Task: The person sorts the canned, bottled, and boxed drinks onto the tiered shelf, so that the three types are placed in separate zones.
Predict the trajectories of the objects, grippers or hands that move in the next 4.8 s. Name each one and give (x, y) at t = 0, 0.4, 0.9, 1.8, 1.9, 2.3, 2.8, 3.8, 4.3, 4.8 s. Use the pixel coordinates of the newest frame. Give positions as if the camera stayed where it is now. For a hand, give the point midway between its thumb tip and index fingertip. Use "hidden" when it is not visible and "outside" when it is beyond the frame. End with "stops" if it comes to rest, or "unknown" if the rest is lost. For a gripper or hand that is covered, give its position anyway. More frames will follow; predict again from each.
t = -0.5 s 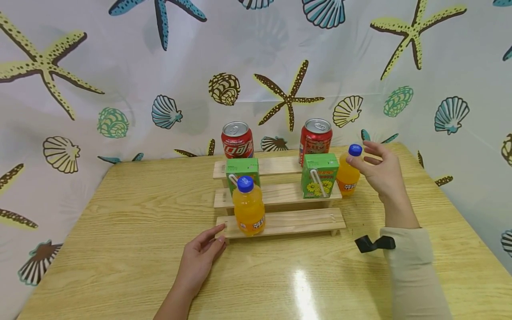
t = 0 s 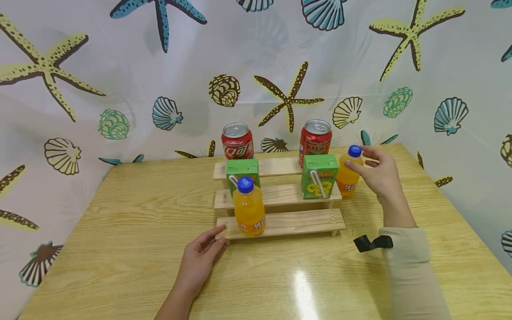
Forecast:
orange drink bottle with blue cap: (349, 172) (349, 173) (349, 173) (349, 173) (349, 173) (349, 173) (348, 174) (358, 169) (362, 172) (364, 178)
right hand: (330, 154) (328, 156) (327, 159) (324, 162) (324, 162) (324, 164) (323, 164) (334, 159) (337, 161) (338, 167)

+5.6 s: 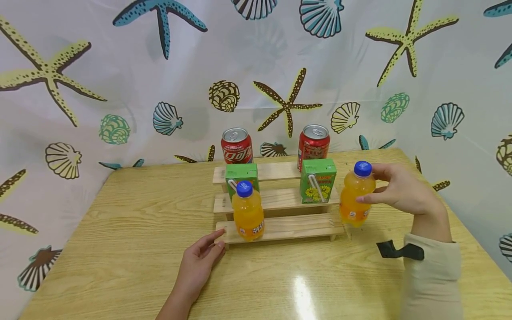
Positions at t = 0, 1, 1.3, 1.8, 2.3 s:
orange drink bottle with blue cap: (357, 196) (339, 203) (334, 205) (326, 205) (318, 207)
right hand: (330, 185) (314, 193) (311, 193) (306, 193) (299, 194)

